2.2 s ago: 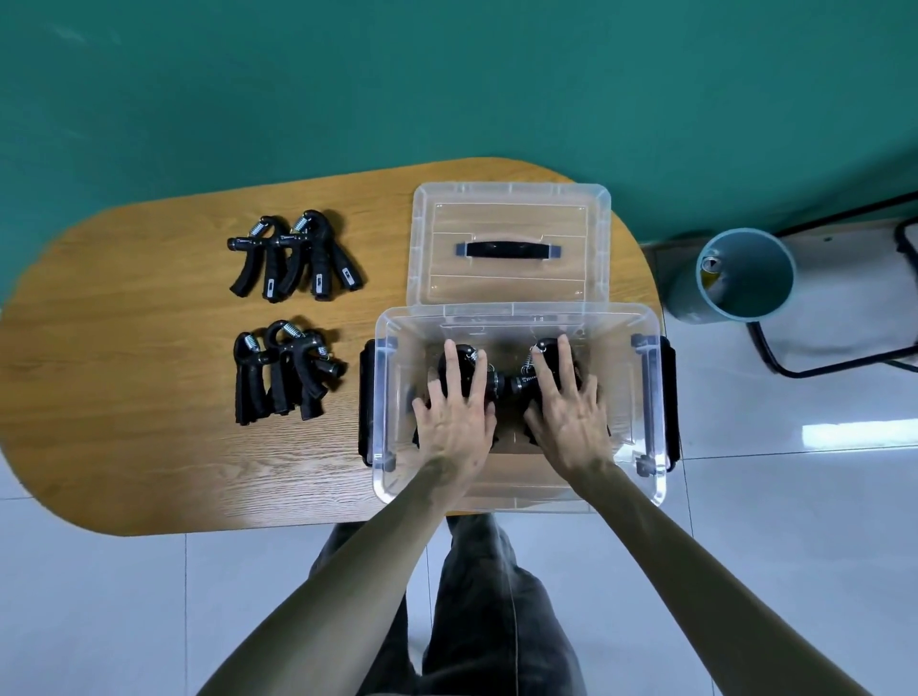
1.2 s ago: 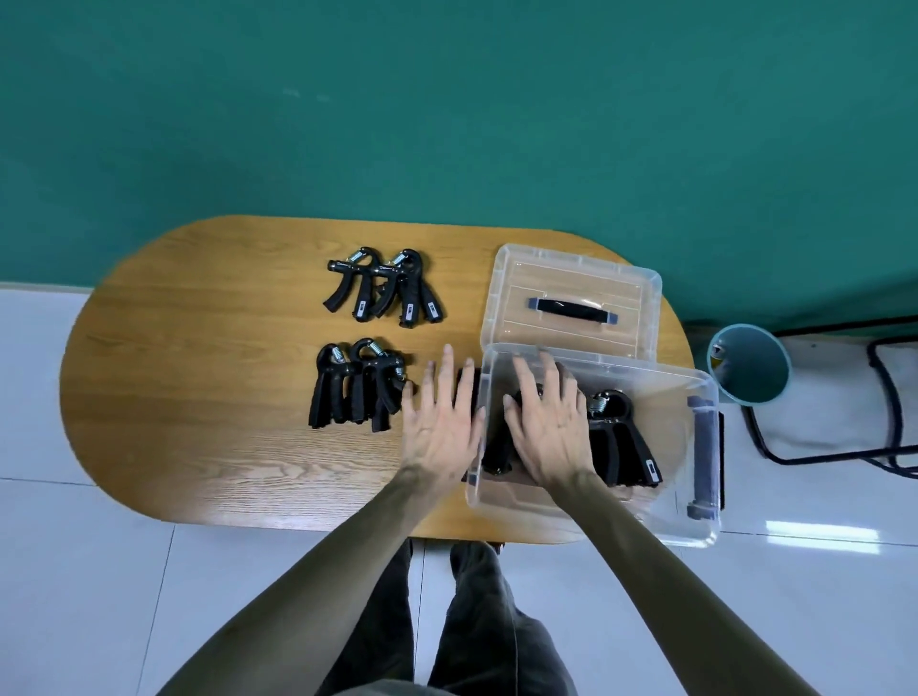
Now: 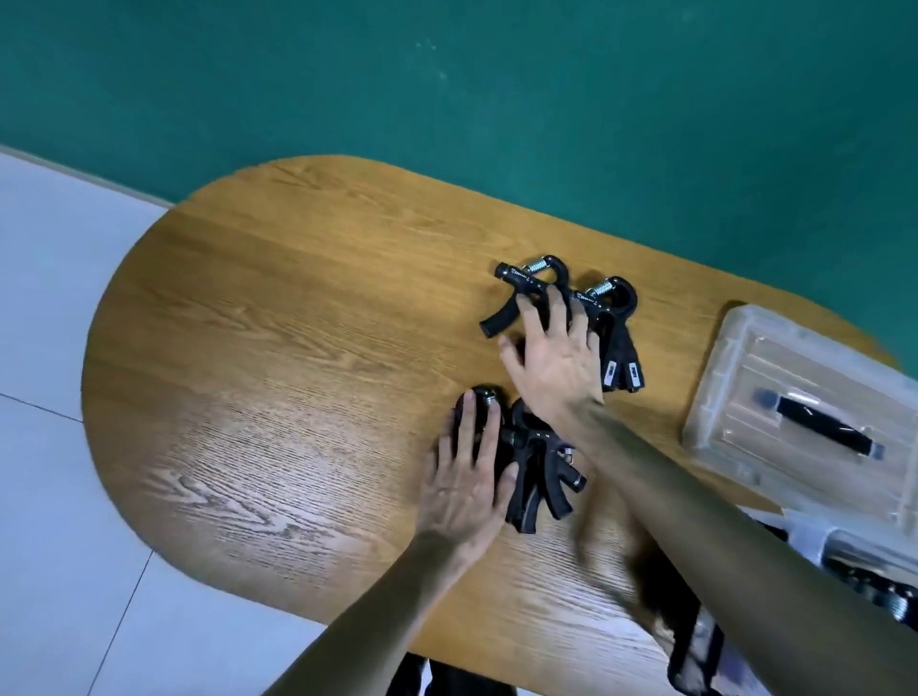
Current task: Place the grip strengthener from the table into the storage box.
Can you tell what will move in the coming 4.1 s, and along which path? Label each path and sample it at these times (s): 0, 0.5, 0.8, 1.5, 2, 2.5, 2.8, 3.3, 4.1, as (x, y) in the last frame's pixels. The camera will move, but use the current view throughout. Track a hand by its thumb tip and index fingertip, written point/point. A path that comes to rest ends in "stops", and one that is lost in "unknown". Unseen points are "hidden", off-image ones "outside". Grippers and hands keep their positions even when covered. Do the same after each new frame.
black grip strengthener: (479, 435) (477, 433) (455, 432) (431, 430) (407, 426) (518, 479) (645, 563) (900, 674) (782, 599)
black grip strengthener: (531, 299) (528, 298) (512, 301) (494, 321) (528, 367) (663, 512) (818, 597) outside (881, 637)
left hand: (512, 459)/(486, 401) (485, 459)/(479, 384) (454, 461)/(468, 378) (422, 469)/(460, 387) (396, 461)/(406, 372) (534, 517)/(556, 426) (706, 622)/(729, 527) outside (829, 642)/(866, 574)
right hand: (508, 334)/(530, 293) (490, 304)/(523, 256) (484, 324)/(487, 264) (485, 333)/(474, 282) (506, 385)/(511, 316) (642, 558)/(679, 469) (816, 664)/(893, 584) outside outside

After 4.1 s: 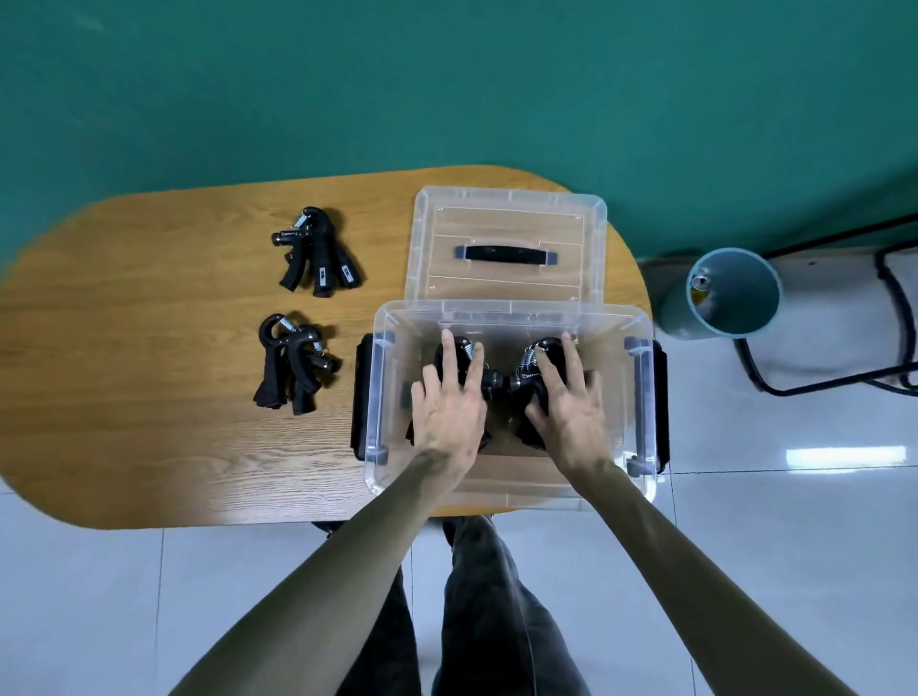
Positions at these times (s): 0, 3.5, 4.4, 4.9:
black grip strengthener: (306, 366) (218, 339) (451, 385) (458, 382)
black grip strengthener: (306, 251) (321, 317) (572, 387) (556, 378)
left hand: (469, 396)/(472, 339) (238, 358)/(217, 295) (475, 402)/(462, 337) (477, 399)/(467, 340)
right hand: (540, 403)/(542, 349) (305, 348)/(300, 273) (547, 419)/(573, 354) (536, 401)/(558, 346)

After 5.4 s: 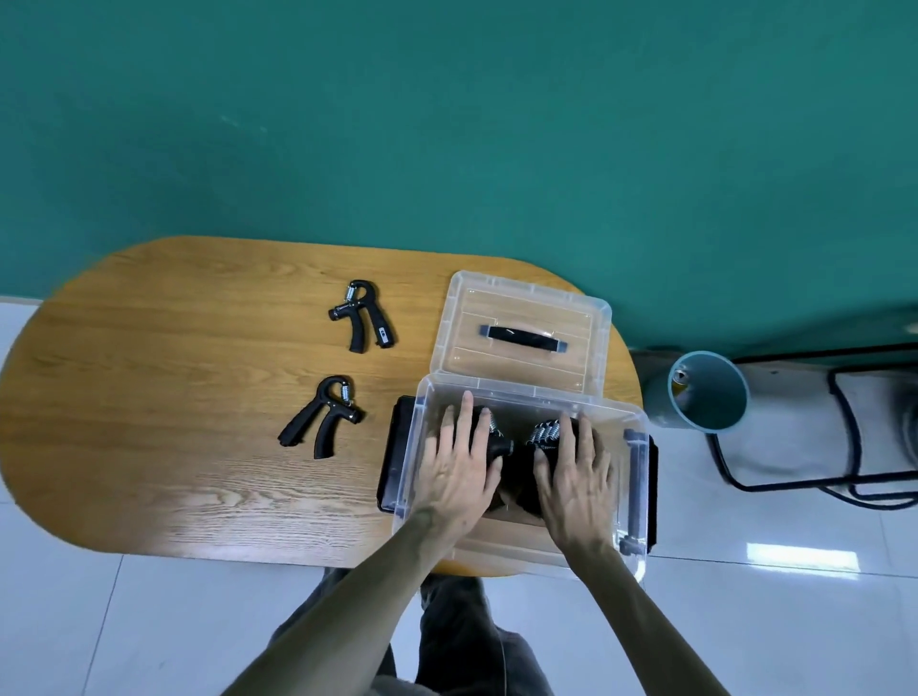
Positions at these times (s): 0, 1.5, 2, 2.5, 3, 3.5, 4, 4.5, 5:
black grip strengthener: (324, 413) hidden hidden (281, 400) (230, 400) (316, 409) (470, 442) (487, 446) (485, 450)
black grip strengthener: (363, 313) hidden hidden (371, 363) (361, 390) (453, 440) (572, 462) stops

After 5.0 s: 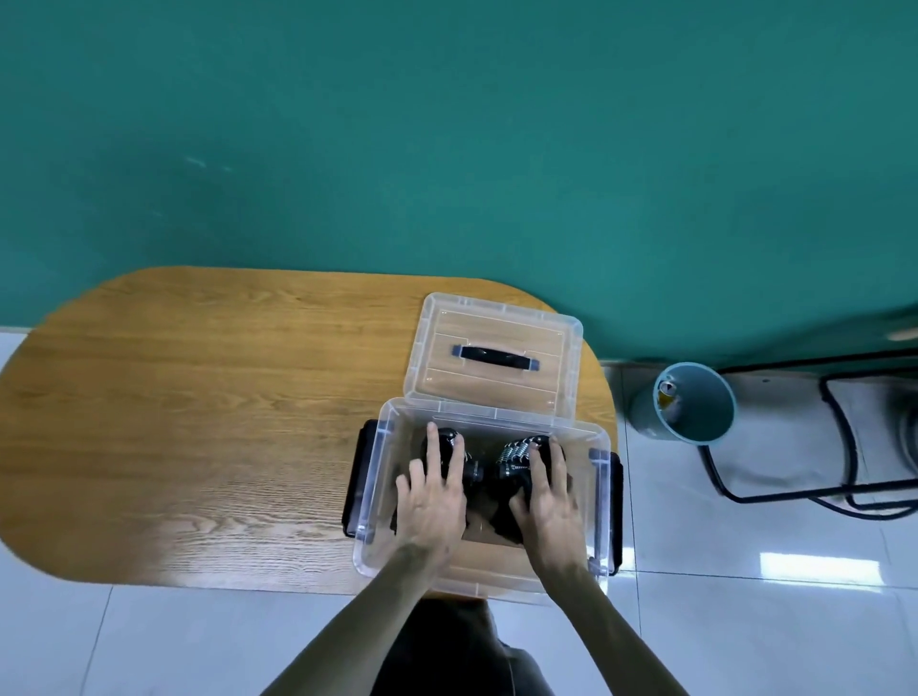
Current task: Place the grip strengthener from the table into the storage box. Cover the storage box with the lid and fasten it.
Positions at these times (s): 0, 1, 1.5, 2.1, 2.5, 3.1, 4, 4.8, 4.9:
clear lid with black handle: (495, 357) (495, 357) (495, 358) (500, 361) (498, 358) (514, 322) (519, 355) (488, 496) (487, 496)
left hand: (451, 485)/(452, 431) (454, 304)/(444, 269) (443, 331)/(432, 298) (464, 344)/(451, 315) (468, 343)/(457, 309) (480, 305)/(468, 268) (476, 336)/(458, 292) (445, 485)/(431, 435) (444, 485)/(429, 436)
right hand: (516, 494)/(533, 448) (573, 321)/(588, 293) (551, 341)/(559, 320) (536, 350)/(552, 321) (539, 346)/(548, 319) (559, 308)/(565, 287) (581, 335)/(587, 307) (542, 488)/(553, 450) (541, 488)/(552, 450)

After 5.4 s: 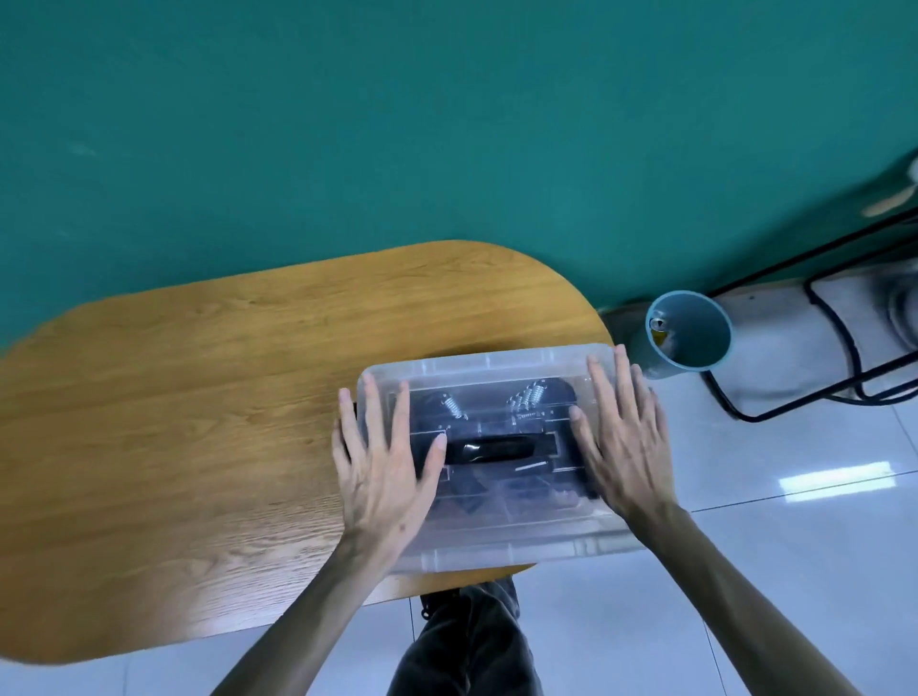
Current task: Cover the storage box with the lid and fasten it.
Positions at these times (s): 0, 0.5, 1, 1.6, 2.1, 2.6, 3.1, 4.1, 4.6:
left hand: (434, 436)/(396, 388) (433, 424)/(388, 374) (434, 418)/(390, 367) (419, 422)/(374, 379) (417, 426)/(381, 379) (422, 424)/(381, 376) (422, 431)/(350, 383) (454, 429)/(391, 377) (454, 431)/(402, 375)
right hand: (576, 410)/(593, 365) (572, 409)/(600, 360) (585, 402)/(598, 370) (589, 402)/(618, 350) (595, 408)/(612, 364) (574, 412)/(594, 367) (577, 412)/(592, 371) (619, 417)/(606, 370) (545, 448)/(592, 381)

